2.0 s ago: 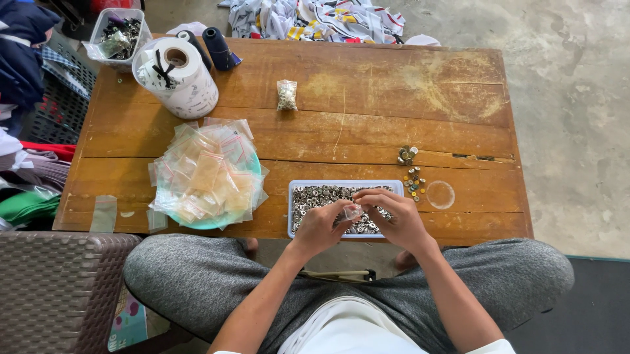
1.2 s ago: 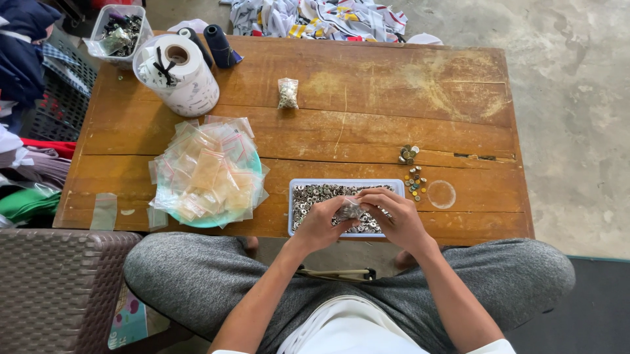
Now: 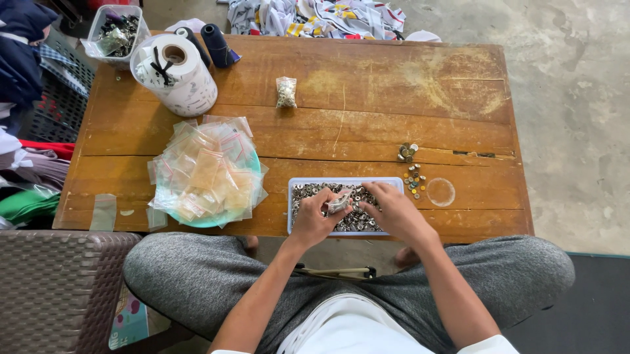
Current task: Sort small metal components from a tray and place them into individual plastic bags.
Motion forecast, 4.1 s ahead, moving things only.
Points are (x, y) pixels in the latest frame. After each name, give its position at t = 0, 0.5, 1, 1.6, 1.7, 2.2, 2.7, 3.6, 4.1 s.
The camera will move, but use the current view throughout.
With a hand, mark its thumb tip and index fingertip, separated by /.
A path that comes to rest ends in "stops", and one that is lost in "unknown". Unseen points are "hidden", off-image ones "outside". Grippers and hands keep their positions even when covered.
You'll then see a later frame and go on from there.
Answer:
left hand: (350, 210)/(339, 206) (351, 206)/(347, 198) (351, 206)/(346, 200) (350, 204)/(342, 206) (351, 203)/(345, 204) (350, 206)/(338, 193) (353, 207)/(342, 196) (354, 207)/(345, 201) (351, 204)/(344, 202)
right hand: (363, 205)/(361, 183) (355, 210)/(358, 203) (359, 204)/(354, 200) (358, 204)/(353, 202) (358, 205)/(353, 201) (355, 207)/(358, 204) (356, 204)/(353, 195) (364, 196)/(355, 190) (355, 207)/(352, 202)

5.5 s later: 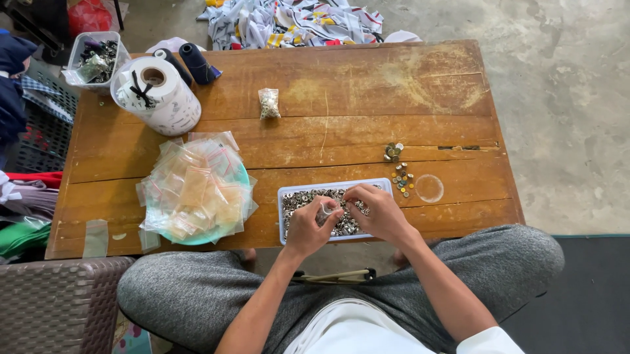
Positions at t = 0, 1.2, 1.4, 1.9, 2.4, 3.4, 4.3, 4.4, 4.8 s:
left hand: (343, 213)/(334, 210) (348, 215)/(338, 212) (350, 219)/(339, 216) (342, 212)/(330, 193) (343, 213)/(330, 196) (342, 210)/(330, 206) (345, 205)/(333, 204) (344, 205)/(331, 205) (345, 212)/(333, 210)
right hand: (349, 205)/(344, 202) (348, 205)/(346, 203) (340, 210)/(336, 210) (339, 224)/(336, 199) (343, 207)/(342, 203) (340, 206)/(342, 199) (345, 228)/(340, 204) (345, 224)/(341, 204) (347, 223)/(343, 210)

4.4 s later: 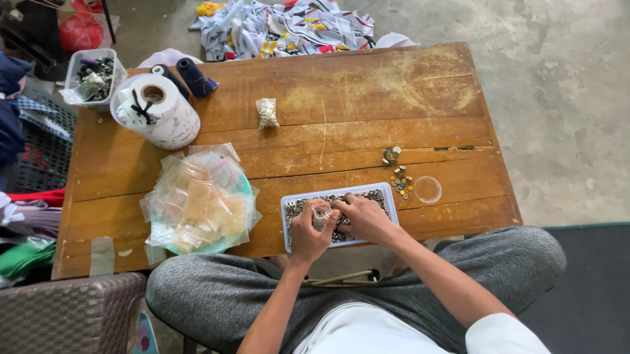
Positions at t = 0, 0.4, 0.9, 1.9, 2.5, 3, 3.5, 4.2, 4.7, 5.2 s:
right hand: (341, 227)/(337, 208) (343, 226)/(339, 213) (346, 222)/(339, 210) (335, 219)/(339, 214) (337, 209)/(333, 199) (338, 210)/(336, 209) (336, 205)/(357, 215) (338, 196)/(351, 210) (308, 197)/(319, 208) (334, 198)/(333, 192)

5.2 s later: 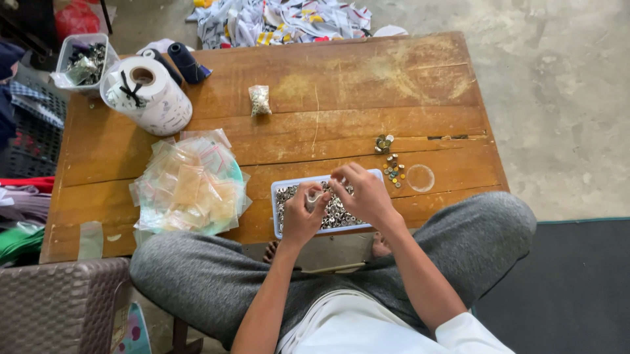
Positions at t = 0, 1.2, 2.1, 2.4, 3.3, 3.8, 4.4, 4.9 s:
left hand: (331, 194)/(322, 192) (334, 197)/(325, 194) (333, 197)/(325, 194) (332, 197)/(325, 193) (335, 200)/(327, 195) (337, 200)/(330, 200) (326, 193)/(323, 195) (339, 202)/(332, 201)
right hand: (330, 184)/(329, 178) (331, 201)/(334, 196) (326, 192)/(327, 190) (329, 190)/(326, 191) (336, 191)/(323, 171) (331, 194)/(318, 182) (326, 211)/(329, 202) (336, 196)/(332, 193)

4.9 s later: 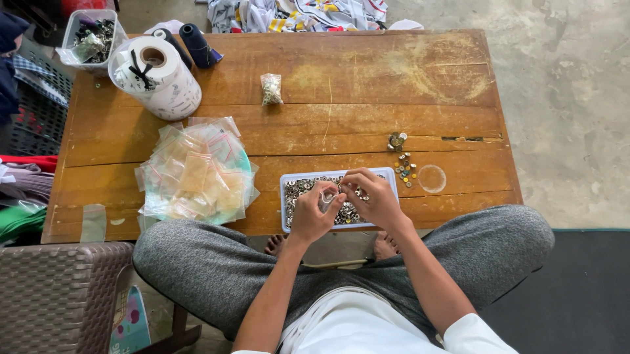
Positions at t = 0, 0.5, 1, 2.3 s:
small clear zip bag of metal components: (327, 199) (328, 201) (350, 182) (334, 193)
left hand: (347, 195)/(339, 193) (350, 202)/(341, 194) (301, 178)/(324, 170) (347, 204)/(336, 195)
right hand: (343, 188)/(340, 185) (340, 201)/(329, 197) (363, 175)/(359, 174) (348, 205)/(347, 195)

